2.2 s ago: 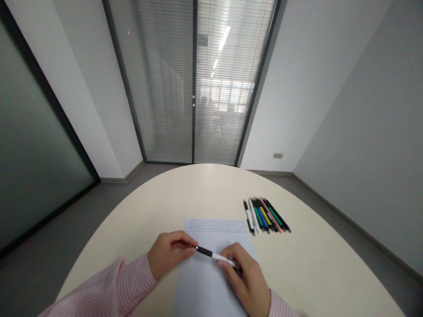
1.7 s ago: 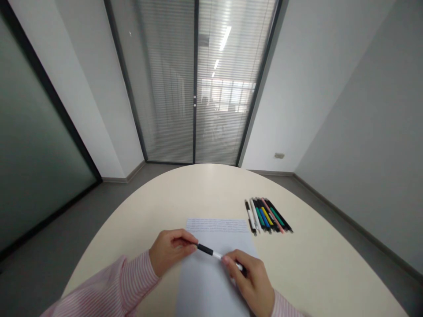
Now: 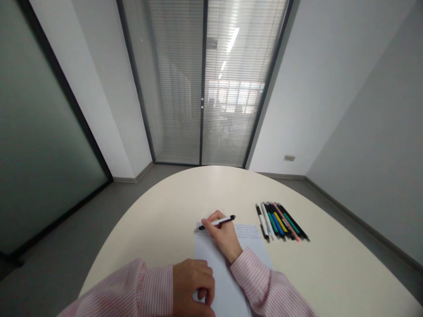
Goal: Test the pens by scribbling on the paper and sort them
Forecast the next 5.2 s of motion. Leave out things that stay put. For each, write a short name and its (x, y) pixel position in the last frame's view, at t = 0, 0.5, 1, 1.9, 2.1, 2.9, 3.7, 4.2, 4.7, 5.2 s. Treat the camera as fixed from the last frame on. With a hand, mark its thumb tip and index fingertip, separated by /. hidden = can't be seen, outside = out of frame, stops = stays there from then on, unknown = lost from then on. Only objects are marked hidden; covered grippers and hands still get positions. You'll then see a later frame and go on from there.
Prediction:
white pen with black grip: (216, 223) (218, 231) (218, 228) (219, 227) (229, 227) (246, 243) (284, 228) (298, 222) (303, 224) (303, 224)
left hand: outside/(205, 308) outside/(206, 307) outside/(206, 306) outside/(207, 305) outside/(206, 306) outside/(206, 310) outside/(208, 307) outside/(208, 307) (229, 304)/(216, 302) (241, 296)/(250, 278)
right hand: (204, 219)/(207, 221) (201, 226)/(208, 233) (204, 227)/(210, 235) (206, 228)/(211, 235) (207, 219)/(213, 229) (262, 212)/(254, 240) unknown

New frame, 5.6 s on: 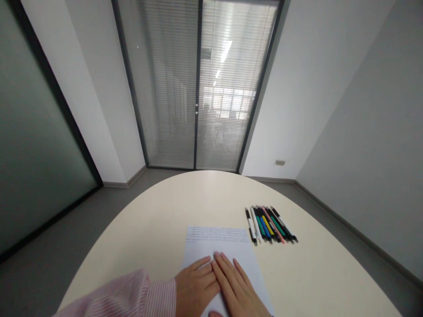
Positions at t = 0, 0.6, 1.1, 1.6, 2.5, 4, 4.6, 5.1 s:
bunch of assorted pens: (268, 225) (268, 225) (268, 225) (268, 225) (268, 225) (266, 225) (265, 224) (226, 222)
left hand: (225, 307)/(231, 279) outside/(230, 283) outside/(233, 283) outside/(232, 283) outside/(234, 283) outside/(229, 290) outside/(229, 285) (194, 230)/(198, 219)
right hand: (210, 313)/(213, 263) (213, 310)/(213, 265) (214, 311)/(213, 266) (214, 310)/(212, 265) (215, 311)/(213, 266) (254, 214)/(274, 207) (258, 223)/(268, 215) (219, 220)/(225, 200)

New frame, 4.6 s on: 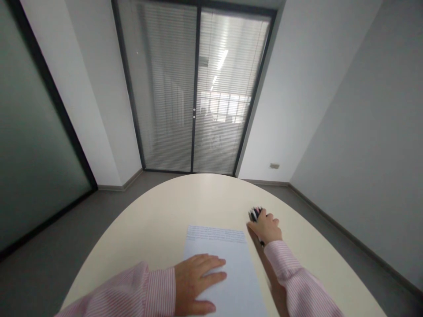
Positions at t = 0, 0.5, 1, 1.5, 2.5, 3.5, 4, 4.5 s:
bunch of assorted pens: (259, 222) (223, 221) (153, 225) (159, 225) (154, 229) (153, 230) (156, 223) (155, 224)
left hand: (215, 315)/(226, 276) (194, 227)/(197, 218) (162, 205)/(162, 201) (159, 214)/(161, 203) (158, 220)/(161, 210) (160, 210)/(165, 202) (149, 244)/(155, 219) (150, 237)/(153, 213)
right hand: (252, 221)/(261, 214) (217, 219)/(222, 201) unknown

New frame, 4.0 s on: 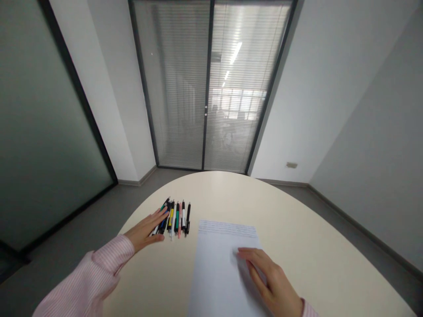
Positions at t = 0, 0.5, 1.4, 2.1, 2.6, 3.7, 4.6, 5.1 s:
left hand: (162, 239)/(167, 215) (163, 232)/(166, 210) (218, 265)/(226, 254) (229, 286)/(237, 264) (227, 282)/(236, 264) (225, 280)/(234, 263) (225, 285)/(230, 268) (226, 282)/(228, 262)
right hand: (248, 266)/(236, 259) (247, 283)/(237, 265) (245, 270)/(232, 254) (235, 283)/(228, 257) (236, 281)/(228, 256) (237, 281)/(228, 257) (228, 255)/(219, 249) (182, 242)/(182, 222)

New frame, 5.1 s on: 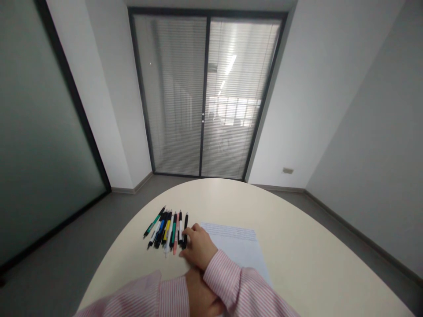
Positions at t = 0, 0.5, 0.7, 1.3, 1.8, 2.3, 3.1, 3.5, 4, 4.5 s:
black pen: (186, 230) (200, 224) (224, 225) (234, 238) (234, 248) stops
small silver pen tip cone: hidden (188, 211) (207, 206) (211, 225) (215, 243) (215, 245) (215, 244) (215, 244) (215, 242) (215, 240)
right hand: (181, 257)/(182, 235) (211, 237)/(202, 230) (236, 240)/(229, 235) (246, 242)/(245, 235) (239, 247)/(234, 243) (239, 248)/(233, 246) stops

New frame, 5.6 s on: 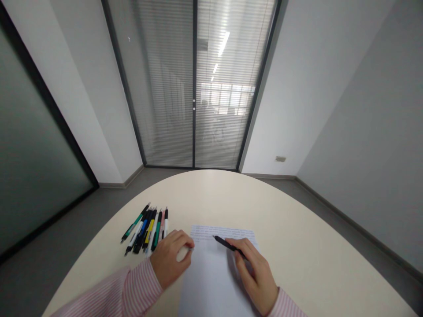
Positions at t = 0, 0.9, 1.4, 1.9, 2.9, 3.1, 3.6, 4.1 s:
black pen: (233, 248) (225, 260) (228, 259) (233, 259) (233, 258) (228, 265) (235, 249) (238, 245)
thin pen ink refill: (214, 236) (204, 258) (205, 256) (202, 245) (204, 240) (198, 253) (203, 269) (206, 261)
small pen spring: hidden hidden (199, 255) (187, 240) (202, 254) stops
left hand: (187, 249)/(193, 250) (198, 255)/(202, 260) (193, 252)/(196, 257) (183, 239)/(184, 243) (198, 249)/(200, 253) (202, 255)/(207, 258) (197, 266)/(197, 276) (204, 267)/(200, 277)
right hand: (236, 254)/(225, 241) (223, 267)/(217, 259) (227, 265)/(218, 257) (239, 274)/(213, 248) (237, 275)/(215, 247) (234, 284)/(207, 256) (238, 256)/(225, 236) (237, 245)/(232, 238)

